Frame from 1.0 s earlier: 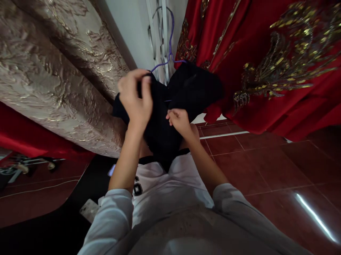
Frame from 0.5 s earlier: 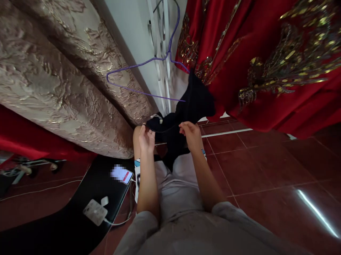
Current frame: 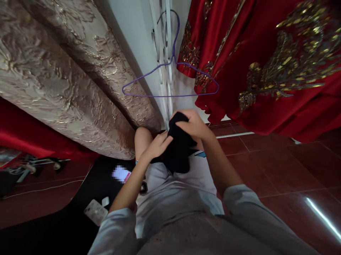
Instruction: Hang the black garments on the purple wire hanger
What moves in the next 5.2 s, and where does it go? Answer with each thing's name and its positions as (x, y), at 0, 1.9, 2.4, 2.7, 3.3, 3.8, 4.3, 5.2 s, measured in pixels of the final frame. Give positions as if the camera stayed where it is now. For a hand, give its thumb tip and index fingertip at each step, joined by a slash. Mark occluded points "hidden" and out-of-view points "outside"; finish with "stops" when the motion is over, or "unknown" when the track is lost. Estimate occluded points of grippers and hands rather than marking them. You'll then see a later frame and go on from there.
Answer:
black garment: (178, 142) (173, 109) (171, 129) (158, 153) (164, 104) (171, 108) (173, 108) (159, 106)
purple wire hanger: (172, 67) (172, 67) (149, 82) (145, 136) (160, 64) stops
left hand: (173, 137)/(174, 138) (144, 80)/(139, 85) (151, 87)/(163, 87) (147, 139)/(154, 140) (152, 112)/(154, 93) (163, 116)/(162, 111) (164, 127)/(159, 118) (177, 128)/(177, 123)
right hand: (175, 121)/(171, 122) (223, 77)/(213, 89) (199, 138)/(192, 136) (186, 129)/(182, 117) (227, 58)/(214, 65) (189, 129)/(187, 130) (171, 129)/(172, 140) (172, 83)/(170, 98)

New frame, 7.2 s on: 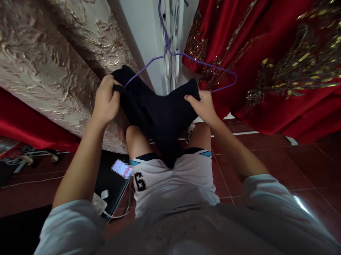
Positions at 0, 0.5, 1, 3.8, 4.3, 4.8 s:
black garment: (160, 113) (177, 107) (179, 109) (166, 129) (173, 133) (172, 157)
left hand: (128, 93)/(125, 90) (134, 73)/(133, 73) (141, 75)/(137, 73) (151, 140)/(153, 137) (175, 157)/(172, 153) unknown
right hand: (186, 97)/(192, 104) (227, 79)/(224, 82) unknown

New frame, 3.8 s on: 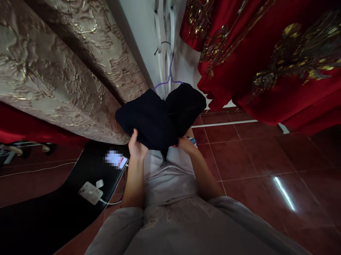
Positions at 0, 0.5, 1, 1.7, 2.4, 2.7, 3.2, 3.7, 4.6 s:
black garment: (160, 119) (167, 124) (165, 150) (167, 144) (167, 129) (168, 136) (172, 142) (169, 138) (165, 137)
left hand: (143, 132)/(145, 128) (169, 148)/(167, 144) unknown
right hand: (169, 136)/(173, 143) (187, 122)/(188, 131) (184, 120)/(190, 130) (169, 129)/(171, 138) (168, 130)/(171, 138) (168, 133)/(169, 138) (170, 121)/(171, 128) (165, 106)/(166, 114) (250, 88)/(242, 84)

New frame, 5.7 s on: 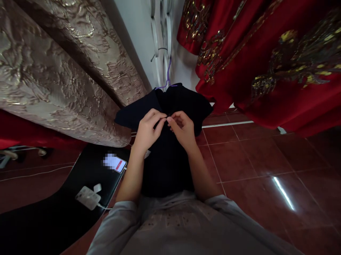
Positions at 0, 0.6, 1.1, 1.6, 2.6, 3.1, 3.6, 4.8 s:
black garment: (166, 142) (165, 143) (165, 142) (165, 145) (171, 160) (164, 142) (166, 166) (161, 149)
left hand: (166, 119)/(169, 119) (157, 110)/(161, 112) (162, 114)/(165, 115) unknown
right hand: (167, 118)/(171, 120) (165, 120)/(167, 127) (167, 119)/(166, 125) (163, 130)/(165, 136) (187, 117)/(182, 124) (176, 115)/(167, 127) (163, 169)/(168, 169) (180, 114)/(183, 117)

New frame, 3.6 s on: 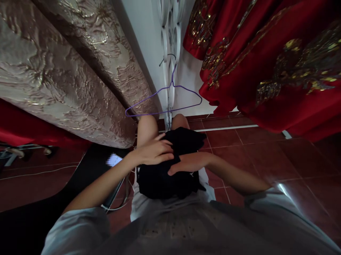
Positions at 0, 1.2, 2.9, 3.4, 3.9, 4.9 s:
black garment: (172, 166) (166, 150) hidden hidden (173, 137) (166, 152)
purple wire hanger: (172, 88) (172, 88) (172, 88) (172, 88) (172, 88) (143, 140)
left hand: (172, 153)/(172, 157) (132, 136)/(134, 134) unknown
right hand: (169, 169)/(174, 169) (186, 116)/(188, 119) unknown

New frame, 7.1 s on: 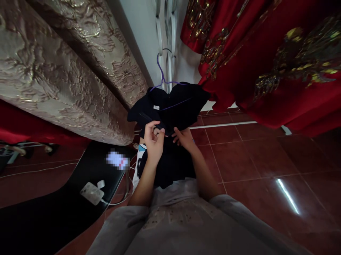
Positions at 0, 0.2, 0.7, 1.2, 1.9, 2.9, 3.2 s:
left hand: (165, 129)/(160, 124) (164, 129)/(159, 125) (166, 134)/(166, 131) (165, 131)/(164, 134) (165, 132)/(167, 131) (152, 132)/(154, 129) (167, 134)/(170, 130)
right hand: (175, 126)/(175, 135) (170, 126)/(172, 134) (164, 132)/(169, 142) (166, 107)/(166, 113) (167, 132)/(170, 134) (165, 131)/(169, 134) (163, 136)/(165, 138)

